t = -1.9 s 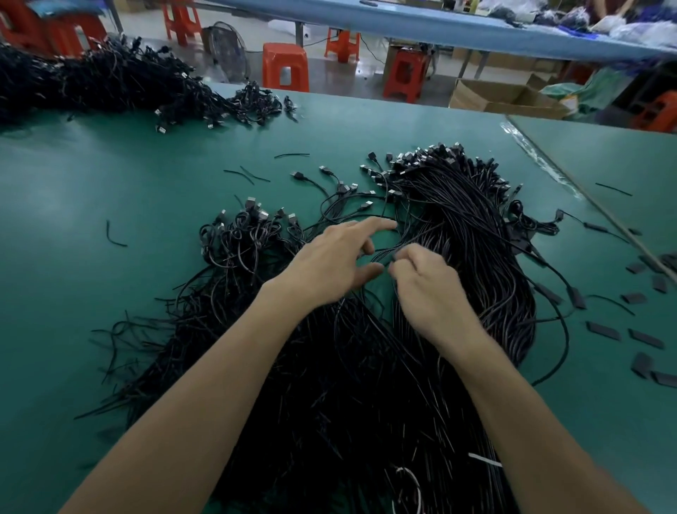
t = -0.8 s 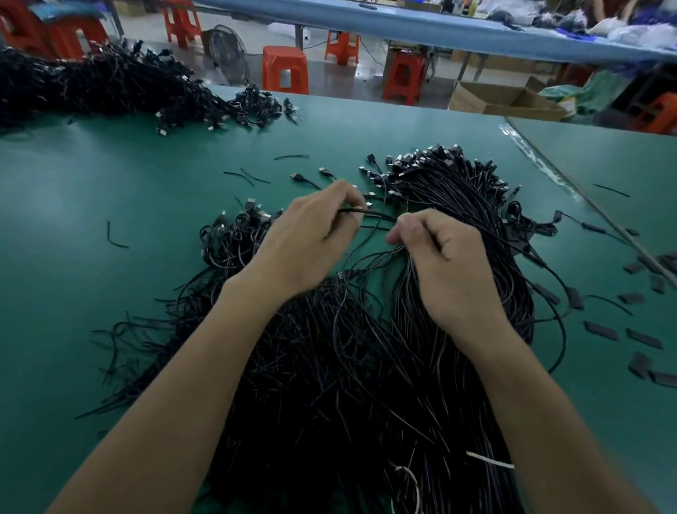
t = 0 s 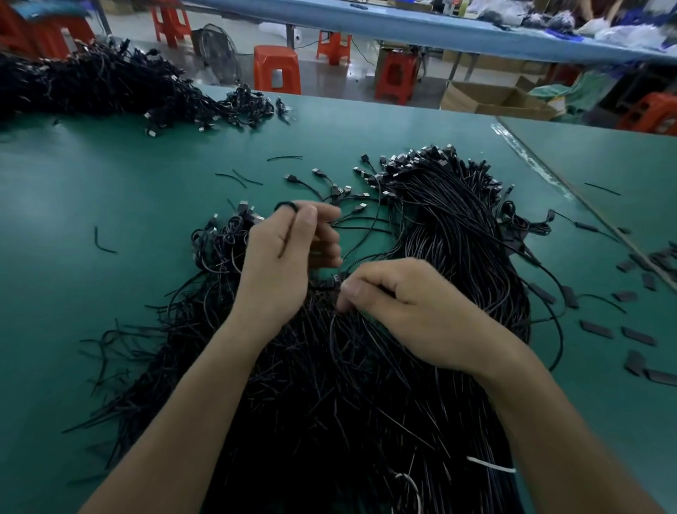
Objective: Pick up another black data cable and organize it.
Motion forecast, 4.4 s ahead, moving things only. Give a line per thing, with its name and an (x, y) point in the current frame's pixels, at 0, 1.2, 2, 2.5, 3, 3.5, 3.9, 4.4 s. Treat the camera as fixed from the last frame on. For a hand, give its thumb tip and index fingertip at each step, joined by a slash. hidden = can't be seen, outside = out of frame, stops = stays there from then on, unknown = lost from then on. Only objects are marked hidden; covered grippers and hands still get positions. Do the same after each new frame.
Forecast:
black USB data cable: (312, 260) (336, 269) (352, 293) (349, 310) (335, 277) (293, 251) (280, 214) (327, 246)
left hand: (305, 213)/(336, 219) (349, 224)/(354, 292) (369, 248)/(375, 307) (365, 242)/(337, 303) (333, 216)/(342, 282) (288, 190)/(302, 236) (275, 180)/(304, 221) (324, 210)/(350, 272)
right hand: (343, 285)/(347, 314) (355, 227)/(358, 239) (358, 277)/(369, 284) (358, 264)/(374, 269) (337, 251)/(356, 245) (300, 335)/(320, 339) (301, 322)/(312, 332) (355, 232)/(349, 229)

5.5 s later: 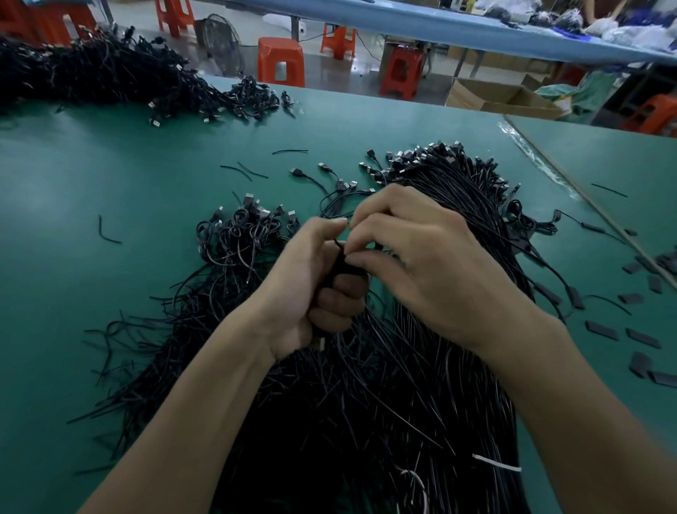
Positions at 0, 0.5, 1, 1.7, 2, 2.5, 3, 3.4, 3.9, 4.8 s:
black USB data cable: (338, 273) (357, 281) (350, 286) (341, 291) (349, 275) (367, 228) (382, 226) (382, 241) (386, 236) (374, 247)
black twist tie: (341, 247) (351, 257) hidden hidden hidden (371, 221) hidden hidden hidden hidden
left hand: (353, 228)/(343, 269) (389, 328)/(371, 312) (386, 317)/(365, 309) (356, 291)/(357, 278) (371, 240)/(375, 263) (364, 215)/(389, 213) (363, 224)/(399, 225) (370, 237)/(351, 220) (369, 227)/(380, 217) (361, 247)/(376, 224)
right hand: (354, 249)/(357, 253) (353, 283)/(337, 230) (358, 277)/(354, 278) (382, 266)/(367, 271) (376, 253)/(368, 253) (382, 221)/(399, 227) (389, 228)/(412, 230) (383, 230)/(412, 235) (377, 252)/(405, 248) (377, 255)/(402, 258)

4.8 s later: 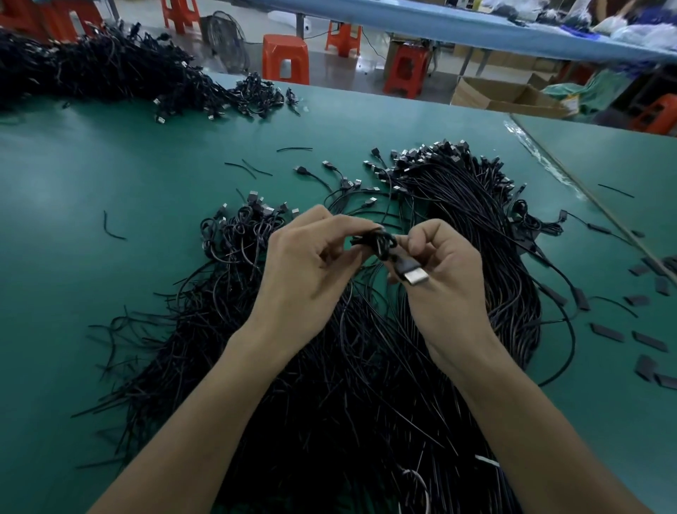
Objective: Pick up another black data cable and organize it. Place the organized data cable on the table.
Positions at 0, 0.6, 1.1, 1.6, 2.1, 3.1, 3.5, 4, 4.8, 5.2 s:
black USB data cable: (379, 245) (384, 236) (331, 221) (283, 237) hidden hidden hidden hidden hidden hidden
black USB data cable: hidden hidden hidden (384, 282) (335, 266) (380, 228) (373, 253) (364, 255) (348, 241) (344, 246)
left hand: (366, 245)/(381, 222) (381, 257)/(368, 216) (323, 230)/(332, 217) (253, 230)/(286, 222) (305, 190)/(317, 207) (349, 185)/(333, 201) (377, 257)/(356, 264) (348, 208)/(362, 247) (358, 202)/(375, 260) (356, 212)/(381, 229)
right hand: (382, 253)/(407, 256) (384, 256)/(410, 262) (394, 273)/(394, 275) (392, 282)/(385, 291) (382, 278)/(409, 314) (455, 242)/(441, 260) (389, 250)/(379, 265) (364, 254)/(361, 274) (373, 242)/(371, 278) (364, 274)/(387, 312)

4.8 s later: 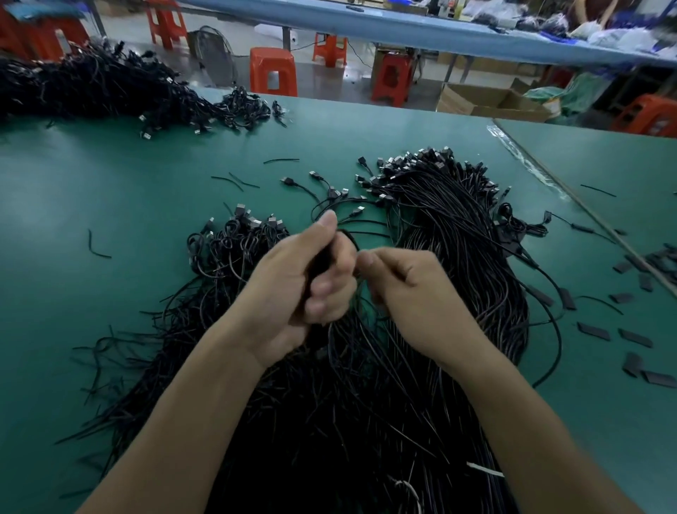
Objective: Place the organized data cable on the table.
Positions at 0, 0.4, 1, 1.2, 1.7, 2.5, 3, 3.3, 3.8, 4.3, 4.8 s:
black USB data cable: (328, 254) (325, 259) (304, 254) (311, 261) (350, 289) (330, 304) (300, 244) (301, 246) (280, 238) (328, 266) (313, 251)
black twist tie: hidden hidden hidden hidden hidden hidden hidden hidden hidden (346, 244) (319, 265)
left hand: (336, 216)/(353, 273) (336, 225)/(362, 240) (301, 196)/(329, 232) (310, 204)/(342, 203) (364, 243)/(371, 311) (350, 252)/(380, 280) (298, 204)/(310, 273) (295, 205)/(293, 279) (269, 205)/(288, 262) (328, 234)/(345, 266) (300, 201)/(351, 252)
right hand: (354, 254)/(352, 290) (346, 286)/(369, 323) (346, 258)/(332, 270) (329, 291)/(329, 316) (362, 282)/(370, 282) (341, 274)/(356, 277) (307, 326)/(333, 286) (280, 359)/(285, 357) (308, 314)/(312, 324) (349, 247)/(344, 250) (330, 267)/(333, 272)

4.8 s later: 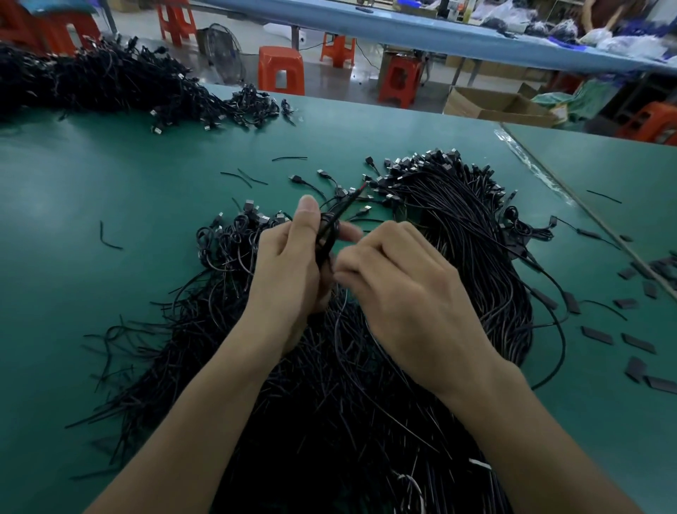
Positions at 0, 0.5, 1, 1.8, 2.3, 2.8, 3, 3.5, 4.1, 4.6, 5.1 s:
black USB data cable: (325, 246) (337, 280) (358, 295) (347, 290) (342, 273) (345, 267) (371, 258) (370, 235) (387, 275) (359, 244) (386, 283)
black twist tie: (330, 260) (341, 259) (352, 258) (369, 258) (357, 247) (363, 243) (375, 247) hidden hidden hidden hidden
left hand: (312, 196)/(362, 248) (352, 240)/(363, 306) (392, 336)/(357, 317) (376, 264)/(386, 278) (360, 242)/(361, 256) (364, 241)/(372, 250) (380, 266)/(383, 244) (360, 242)/(371, 219) (347, 269)/(395, 266) (353, 219)/(381, 263) (349, 282)/(401, 264)
right hand: (341, 261)/(344, 267) (350, 263)/(355, 272) (352, 275)/(344, 266) (375, 252)/(375, 259) (366, 239)/(369, 243) (374, 236)/(379, 242) (387, 245)/(379, 255) (377, 240)/(366, 254) (399, 239)/(386, 256) (367, 248)/(361, 254) (392, 243)/(384, 257)

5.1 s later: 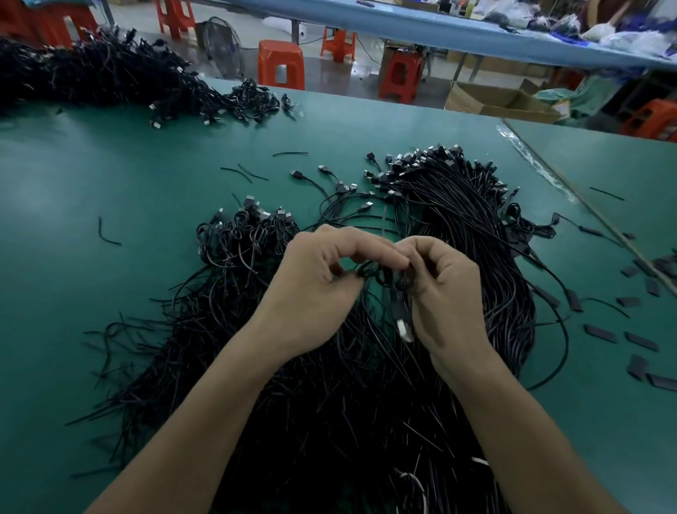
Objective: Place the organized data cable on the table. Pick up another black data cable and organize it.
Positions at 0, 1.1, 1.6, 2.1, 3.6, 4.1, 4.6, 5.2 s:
black USB data cable: (389, 280) (381, 228) (396, 236) (280, 209) hidden hidden hidden hidden
black USB data cable: hidden hidden hidden hidden (328, 241) (396, 215) (372, 196) (365, 185)
left hand: (352, 279)/(405, 260) (385, 240)/(406, 251) (378, 262)/(391, 234) (288, 217)/(273, 188) (335, 202)/(349, 198) (366, 180)/(364, 198) (303, 161)/(314, 194) (332, 225)/(346, 269)
right hand: (396, 240)/(388, 254) (387, 242)/(384, 244) (386, 246)/(373, 261) (409, 273)/(406, 281) (342, 262)/(358, 286) (384, 277)/(383, 231) (459, 208)/(441, 256) (408, 224)/(385, 243)

